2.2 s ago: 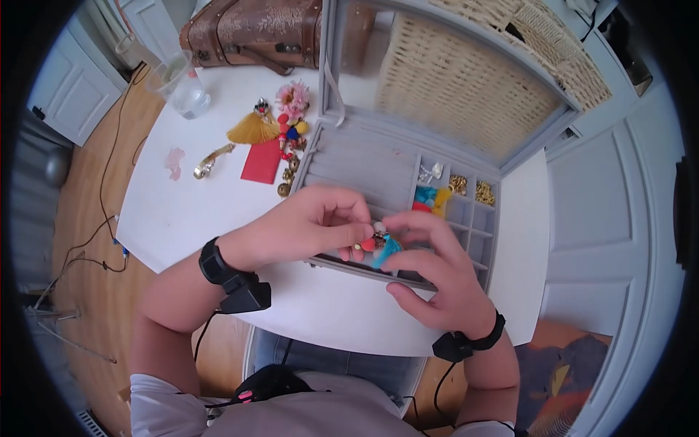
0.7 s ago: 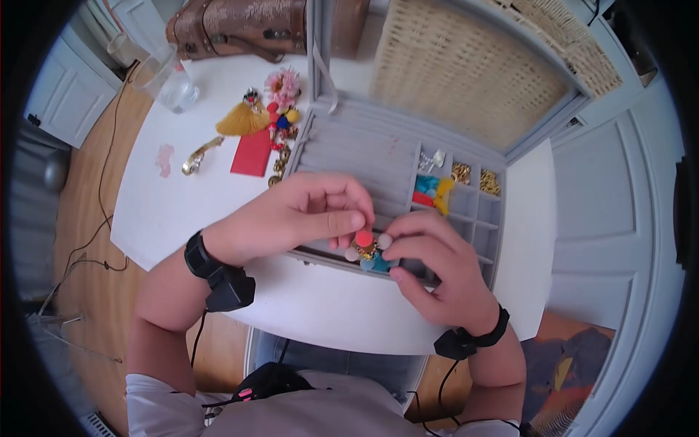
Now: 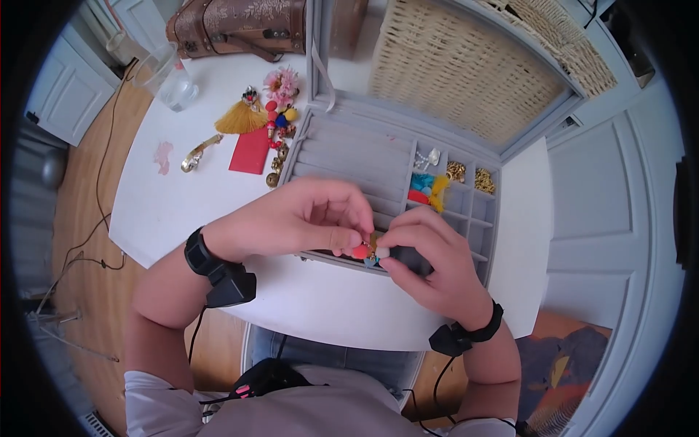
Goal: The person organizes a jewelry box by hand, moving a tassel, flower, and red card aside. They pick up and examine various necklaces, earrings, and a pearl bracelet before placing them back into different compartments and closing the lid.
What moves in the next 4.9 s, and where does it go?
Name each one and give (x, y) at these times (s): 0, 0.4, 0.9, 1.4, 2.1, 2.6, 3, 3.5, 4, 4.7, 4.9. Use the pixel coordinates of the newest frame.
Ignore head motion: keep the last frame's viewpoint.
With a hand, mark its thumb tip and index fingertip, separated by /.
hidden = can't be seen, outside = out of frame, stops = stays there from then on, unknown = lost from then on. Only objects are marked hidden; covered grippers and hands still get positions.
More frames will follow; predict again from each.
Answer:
multicolored tassel earring with beads: (370, 251) (376, 261) (382, 244) (382, 241) (378, 254) (432, 187) (418, 177) (420, 182) (425, 187) stops
left hand: (356, 247)/(369, 233) (357, 267)/(375, 250) (355, 253)/(369, 239) (361, 245)/(370, 225) (363, 253)/(373, 236) (360, 228)/(366, 228) (358, 234)/(362, 235) (359, 244)/(363, 245) (357, 241)/(361, 241) (342, 219)/(347, 219) (261, 98)/(271, 96)
right hand: (387, 262)/(386, 246) (392, 258)/(392, 241) (398, 246)/(402, 230) (387, 256)/(390, 232) (380, 260)/(381, 244) (452, 192)/(461, 178) (431, 208)/(432, 197) (426, 216)/(426, 200) (434, 198)/(427, 178) (444, 202)/(443, 193) (448, 203)/(442, 193)

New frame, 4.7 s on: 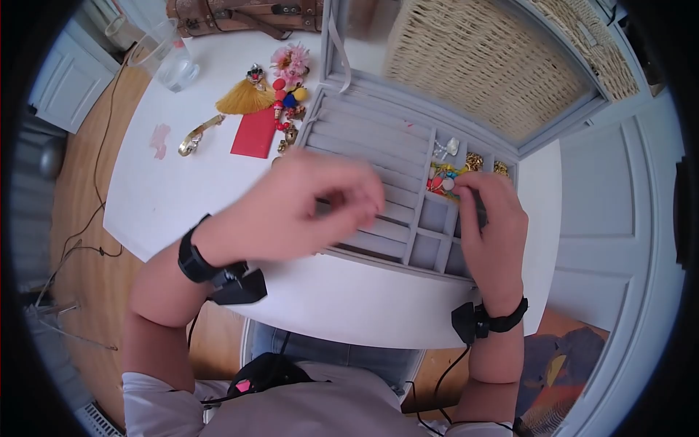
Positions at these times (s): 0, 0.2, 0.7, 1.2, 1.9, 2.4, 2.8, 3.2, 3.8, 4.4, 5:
turquoise stone earring with red drops: (293, 114) (293, 114) (293, 114) (293, 110) (289, 76) (379, 219) (469, 197) (534, 178) (471, 190) stops
red bead drop earring: (280, 119) (280, 119) (280, 119) (280, 119) (280, 119) (280, 119) (280, 119) (280, 119) (280, 119) (303, 136) (341, 167)
left hand: (360, 211)/(365, 211) (270, 73)/(282, 71) (263, 72)/(273, 67) (272, 115)/(295, 101) (279, 74)/(288, 70) (373, 226)/(381, 213) (368, 183)/(370, 186) (361, 175)/(363, 180) (246, 66)/(254, 42) (267, 126)/(286, 117) (342, 154)/(349, 137)
right hand: (464, 195)/(465, 186) (469, 197)/(464, 186) (458, 204)/(451, 196) (453, 204)/(460, 184) (465, 202)/(473, 179) (401, 268)/(385, 231) (477, 230)/(477, 209) (538, 204)/(548, 183) (530, 204)/(539, 183) (497, 208)/(494, 198) (453, 229)/(450, 212)

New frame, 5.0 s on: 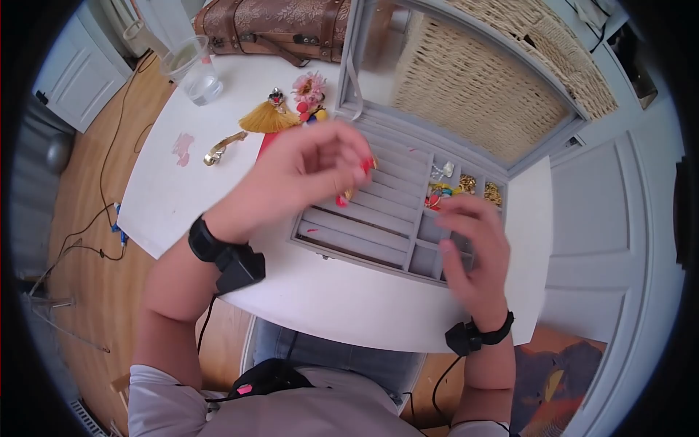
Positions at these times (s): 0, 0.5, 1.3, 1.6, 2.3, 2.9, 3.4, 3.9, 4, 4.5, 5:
red bead drop earring: (356, 181) (398, 241) (393, 237) (392, 230) (394, 224) (394, 229) (390, 229) (398, 245) (399, 243) (400, 246) (393, 251)
left hand: (357, 171)/(363, 158) (388, 249)/(402, 239) (377, 241)/(394, 226) (380, 229)/(393, 213) (380, 217)/(393, 196) (380, 222)/(391, 203) (377, 221)/(389, 206) (390, 255)/(404, 243) (388, 252)/(402, 242) (383, 251)/(393, 243) (379, 255)/(391, 250)
right hand: (447, 237)/(444, 222) (405, 250)/(414, 222) (414, 248)/(425, 230) (411, 251)/(419, 237) (413, 254)/(419, 243) (415, 259)/(414, 247) (414, 252)/(415, 244) (412, 254)/(409, 241) (410, 252)/(410, 239) (411, 257)/(408, 242) (407, 266)/(405, 253)

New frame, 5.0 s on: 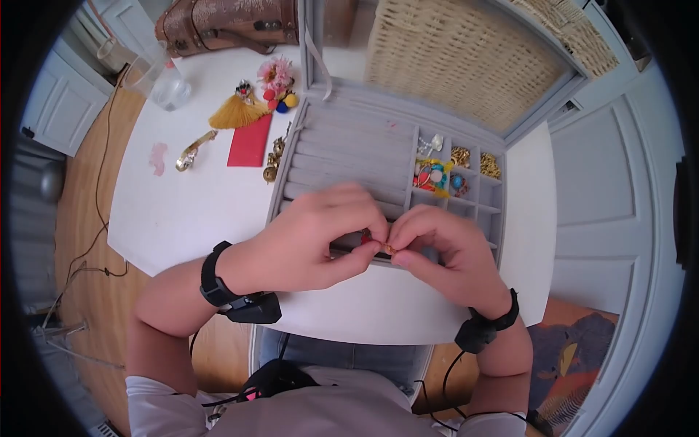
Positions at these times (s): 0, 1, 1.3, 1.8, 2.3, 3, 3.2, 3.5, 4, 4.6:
red bead drop earring: (378, 243) (387, 250) (373, 240) (373, 245) (374, 247) (541, 171) (530, 180) (535, 185) (522, 190) (483, 202)
left hand: (363, 248)/(376, 242) (375, 249)/(377, 245) (371, 248)/(375, 243) (372, 258)/(378, 250) (374, 257)/(385, 240) (366, 242)/(378, 235) (364, 246)/(376, 241) (367, 244)/(378, 240) (368, 245)/(379, 242) (272, 102)/(278, 98)
right hand: (396, 257)/(392, 243) (396, 259)/(403, 225) (396, 257)/(405, 216) (392, 259)/(395, 226) (393, 252)/(400, 231) (562, 171)/(575, 161) (560, 172)/(575, 159) (558, 173)/(576, 157) (550, 174)/(569, 156) (508, 185)/(521, 158)

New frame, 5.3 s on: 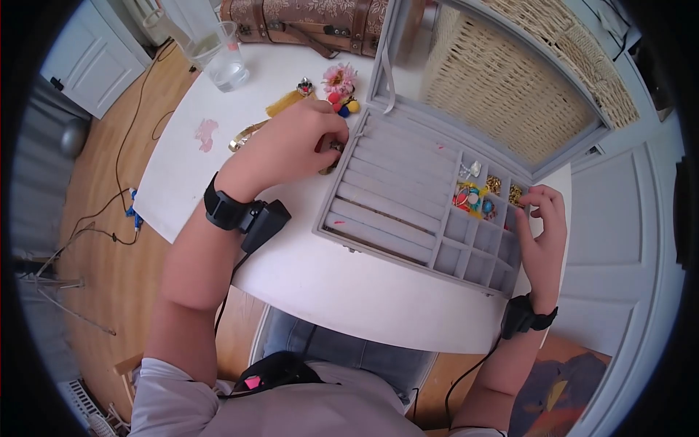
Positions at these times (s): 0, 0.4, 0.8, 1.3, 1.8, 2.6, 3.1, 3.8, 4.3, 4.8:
brass ball earring: (336, 147) (344, 81) (371, 109) (419, 217) (416, 219) (476, 233) (456, 229) stops
brass ball earring: (325, 169) (325, 169) (325, 169) (325, 169) (325, 169) (327, 159) (328, 155) (416, 232) (515, 215) (456, 221)
left hand: (328, 151)/(343, 135) (340, 88)/(341, 68) (369, 120)/(376, 97) (405, 225)/(422, 202) (411, 227)/(418, 202) (329, 152)/(324, 143) (321, 157)/(330, 140) (407, 238)/(428, 222) (388, 248)/(417, 205) (379, 235)/(414, 208)
right hand: (522, 211)/(525, 201) (518, 213)/(522, 203) (505, 223)/(508, 210) (440, 277)/(431, 249) (436, 282)/(425, 246) (515, 260)/(520, 229) (506, 249)/(505, 233) (443, 277)/(428, 252) (504, 255)/(507, 229) (511, 258)/(514, 232)

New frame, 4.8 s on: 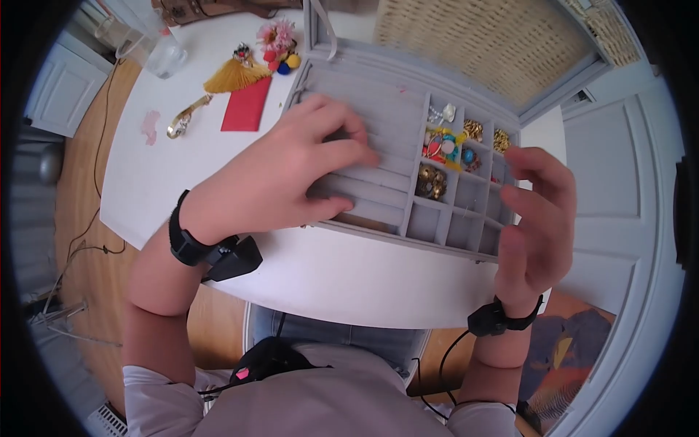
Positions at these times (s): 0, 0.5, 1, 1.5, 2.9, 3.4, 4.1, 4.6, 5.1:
red, blue and yellow pom-pom earring: (282, 62) (282, 62) (282, 62) (282, 62) (415, 182) (510, 203) (498, 207) stops
left hand: (335, 205)/(370, 167) (296, 97)/(298, 70) (271, 79)/(269, 54) (264, 75)/(263, 56) (357, 191)/(388, 159) (315, 99)/(326, 105) (270, 52)/(282, 58) (233, 62)/(238, 41) (214, 59)/(220, 44)
right hand: (501, 224)/(502, 190) (490, 209)/(487, 177) (468, 205)/(456, 184) (458, 200)/(446, 183) (432, 229)/(420, 205) (590, 256)/(596, 198) (510, 202)/(512, 190) (513, 194)/(517, 184) (511, 186)/(513, 176)

